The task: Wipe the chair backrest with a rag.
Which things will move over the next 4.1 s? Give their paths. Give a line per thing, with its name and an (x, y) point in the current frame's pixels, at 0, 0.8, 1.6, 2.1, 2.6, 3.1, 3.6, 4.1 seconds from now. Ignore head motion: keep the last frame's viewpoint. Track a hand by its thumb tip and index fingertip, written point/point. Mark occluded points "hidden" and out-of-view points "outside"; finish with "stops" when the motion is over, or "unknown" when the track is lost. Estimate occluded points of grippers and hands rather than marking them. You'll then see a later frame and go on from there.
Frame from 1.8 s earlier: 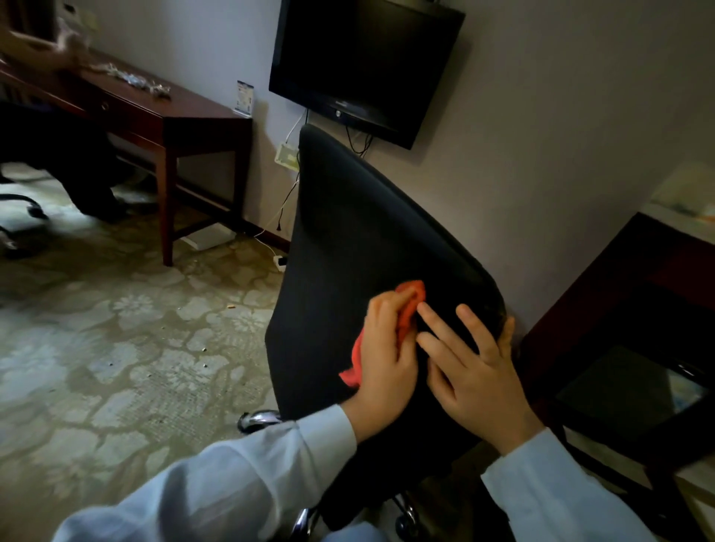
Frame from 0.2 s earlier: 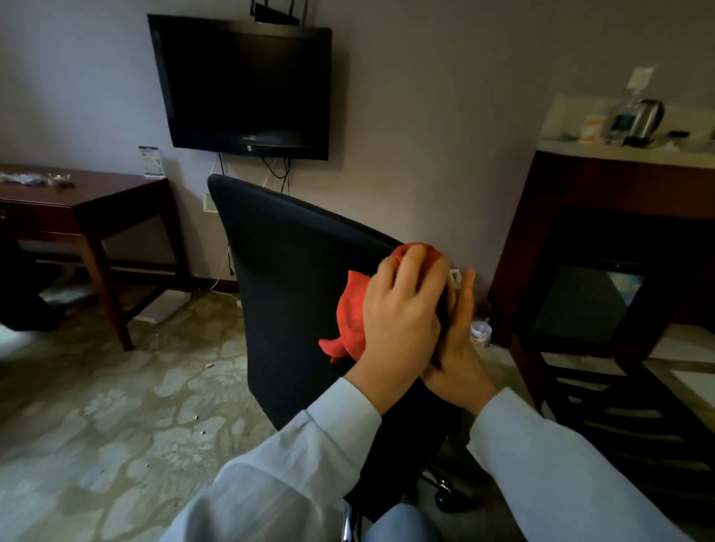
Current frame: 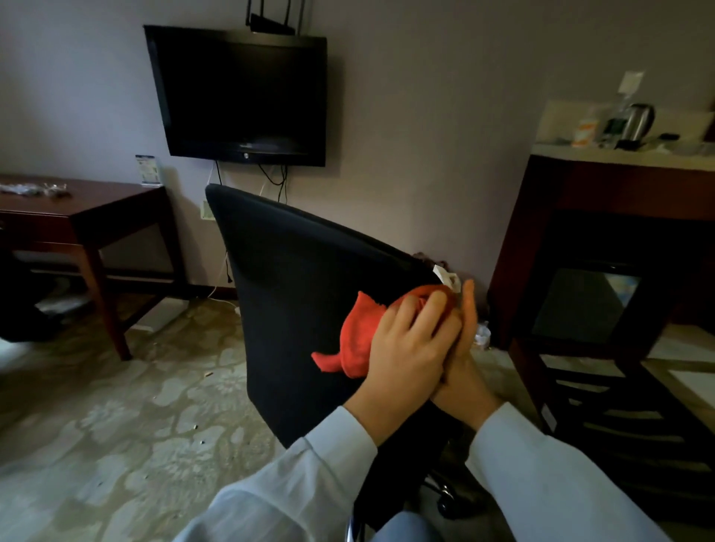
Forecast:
red rag: (364, 331) (339, 343) (341, 383) (360, 449) (329, 471) (319, 478) (308, 471) (278, 424)
black office chair: (335, 341) (337, 324) (351, 312) (383, 345) stops
left hand: (436, 314)/(447, 280) (360, 336)/(358, 310) (327, 341)/(327, 342) (349, 398)/(362, 399) (318, 417)/(318, 430) (302, 427)/(298, 432) (296, 406)/(281, 392) (255, 406)/(302, 396)
right hand: (414, 361)/(431, 297) (383, 377)/(368, 330) (388, 365)/(368, 330) (345, 415)/(338, 397) (332, 424)/(336, 407) (334, 460)/(332, 437) (324, 434)/(315, 427) (278, 403)/(265, 388)

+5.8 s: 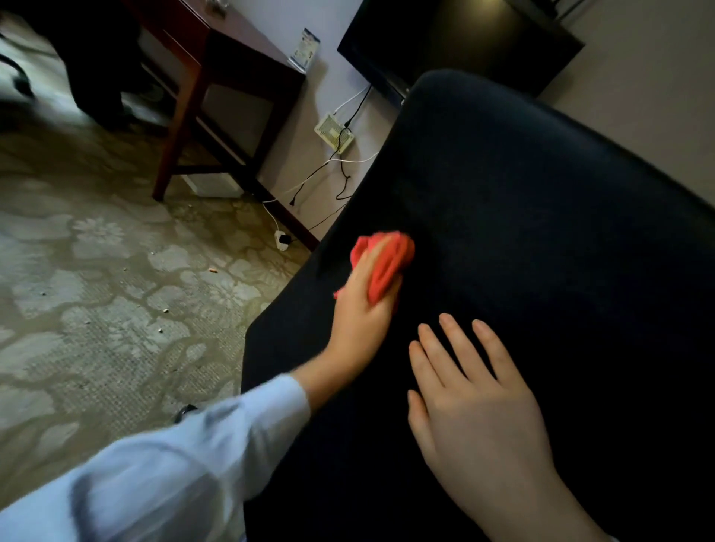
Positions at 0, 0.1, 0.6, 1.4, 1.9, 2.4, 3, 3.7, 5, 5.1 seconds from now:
red rag: (382, 264) (382, 331) (375, 197) (416, 165) (446, 352) (344, 306) (345, 349) (387, 469) (387, 412) (379, 332)
black office chair: (469, 330) (468, 331) (475, 340) (475, 350) (484, 378) (475, 352) (482, 359) (473, 357) (448, 363) (443, 360)
left hand: (398, 278)/(398, 236) (399, 361)/(405, 308) (384, 199)/(388, 184) (430, 167)/(425, 138) (447, 378)/(475, 343) (358, 320)/(350, 273) (356, 364)/(354, 323) (400, 493)/(398, 428) (398, 429)/(417, 383) (390, 343)/(399, 307)
right hand: (414, 389)/(424, 352) (416, 390)/(425, 360) (407, 410)/(407, 370) (432, 449)/(438, 410) (493, 523)/(469, 472) (439, 477)/(431, 429) outside/(468, 502) outside/(469, 514) (404, 512)/(403, 456) (407, 510)/(408, 456)

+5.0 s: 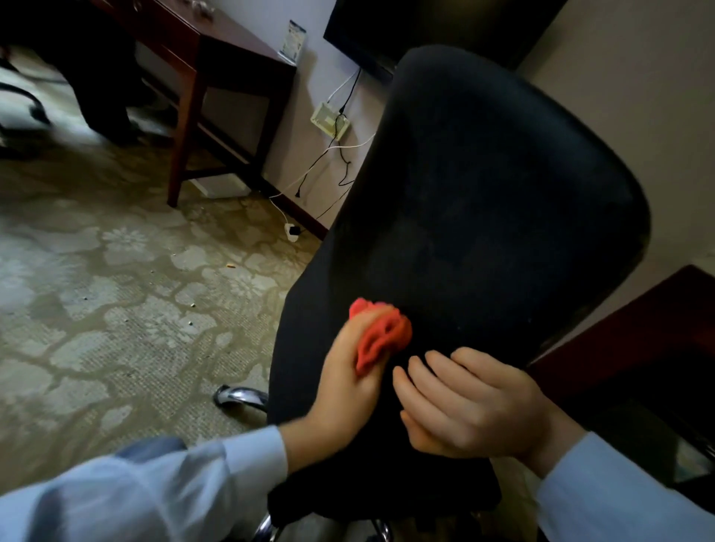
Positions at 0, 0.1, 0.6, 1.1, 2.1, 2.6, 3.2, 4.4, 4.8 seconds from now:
red rag: (382, 334) (374, 277) (381, 245) (390, 252) (486, 218) (507, 337) (359, 393) (361, 365) (360, 356)
black office chair: (436, 296) (432, 295) (435, 286) (425, 300) (444, 367) (433, 351) (443, 310) (456, 308) (463, 320)
left hand: (394, 349)/(403, 307) (384, 286)/(388, 252) (389, 254)/(392, 221) (404, 264)/(404, 223) (499, 231)/(495, 171) (534, 370)/(556, 324) (365, 412)/(375, 373) (367, 377)/(362, 336) (364, 365)/(354, 329)
right hand: (396, 397)/(396, 364) (398, 396)/(401, 364) (403, 373)/(408, 351) (425, 401)/(413, 368) (554, 369)/(664, 275) (519, 376)/(700, 283) (456, 450)/(472, 374) (417, 443)/(424, 398) (442, 467)/(447, 423)

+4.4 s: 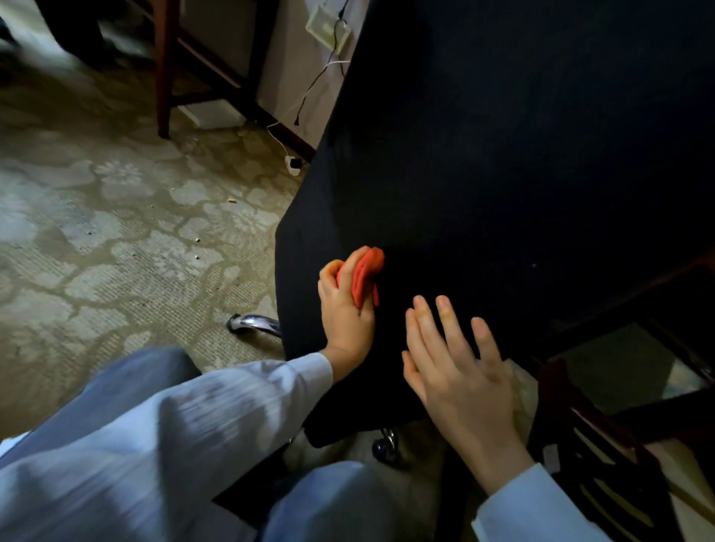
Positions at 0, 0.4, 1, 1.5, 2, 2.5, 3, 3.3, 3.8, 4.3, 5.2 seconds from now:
red rag: (363, 275) (362, 269) (341, 273) (297, 196) (294, 166) (326, 178) (313, 192) (325, 146) (331, 244) (342, 124) (289, 195)
black office chair: (464, 207) (470, 221) (461, 216) (450, 222) (405, 210) (387, 185) (387, 176) (397, 172) (407, 166) (416, 175) (408, 185)
left hand: (368, 286)/(364, 246) (366, 277)/(356, 243) (342, 276)/(338, 247) (300, 204)/(286, 176) (299, 181)/(287, 145) (321, 202)/(323, 162) (320, 201)/(317, 169) (322, 165)/(324, 127) (327, 257)/(342, 220) (335, 151)/(339, 108) (289, 207)/(287, 183)
right hand: (418, 343)/(426, 300) (442, 364)/(449, 324) (411, 306)/(412, 258) (402, 293)/(391, 248) (396, 263)/(388, 217) (355, 211)/(361, 172) (364, 223)/(364, 189) (359, 222)/(343, 169) (337, 216)/(339, 184) (388, 230)/(395, 199) (378, 246)/(384, 205)

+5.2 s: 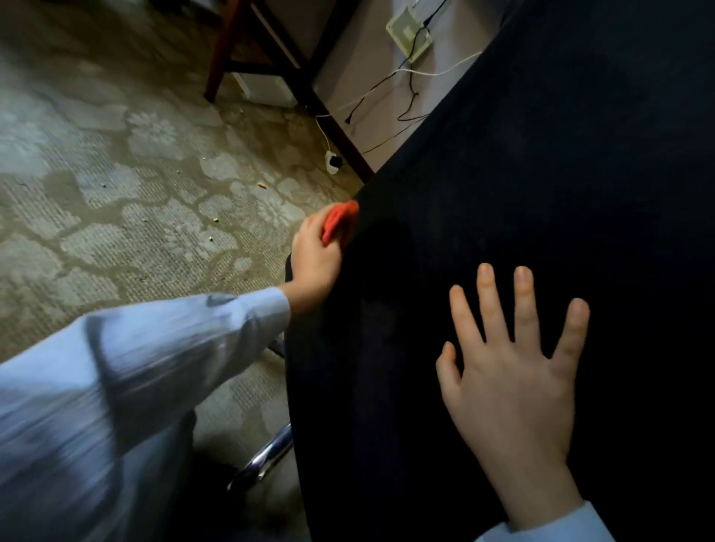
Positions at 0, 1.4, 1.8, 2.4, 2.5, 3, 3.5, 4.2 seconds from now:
red rag: (340, 222) (355, 313) (354, 281) (368, 398) (369, 393) (362, 274) (427, 324) (417, 379)
black office chair: (514, 279) (489, 282) (468, 280) (488, 293) (492, 297) (486, 288) (497, 286) (522, 299)
left hand: (336, 236)/(341, 208) (361, 323)/(361, 292) (359, 291)/(358, 262) (373, 412)/(380, 374) (372, 406)/(378, 368) (372, 280)/(369, 257) (428, 339)/(440, 292) (410, 394)/(438, 364)
right hand: (453, 347)/(469, 290) (402, 404)/(408, 369) (407, 394)/(419, 356) (419, 434)/(433, 384) (420, 433)/(434, 383) (403, 407)/(421, 364) (414, 433)/(424, 397) (430, 474)/(428, 437)

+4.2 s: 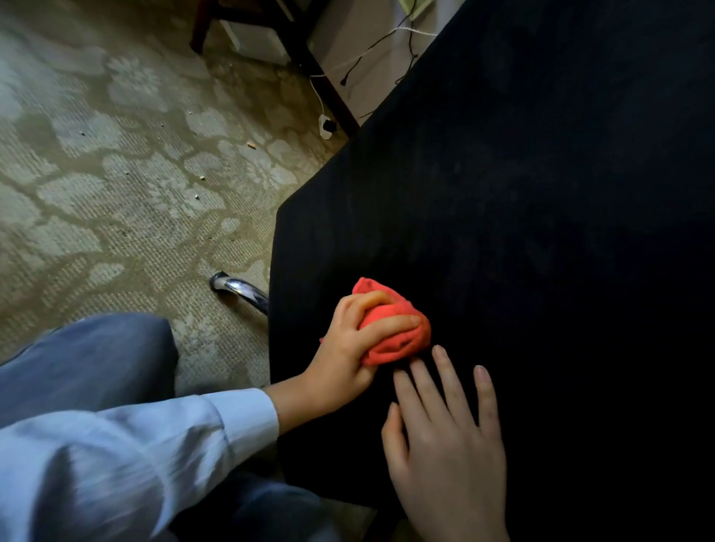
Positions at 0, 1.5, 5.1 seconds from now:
red rag: (392, 325) (325, 302) (306, 274)
black office chair: (497, 246) (467, 228) hidden
left hand: (386, 340)/(413, 310) (314, 325)/(337, 279) (298, 299)/(315, 266)
right hand: (398, 408)/(400, 379) (344, 358)/(350, 327) unknown

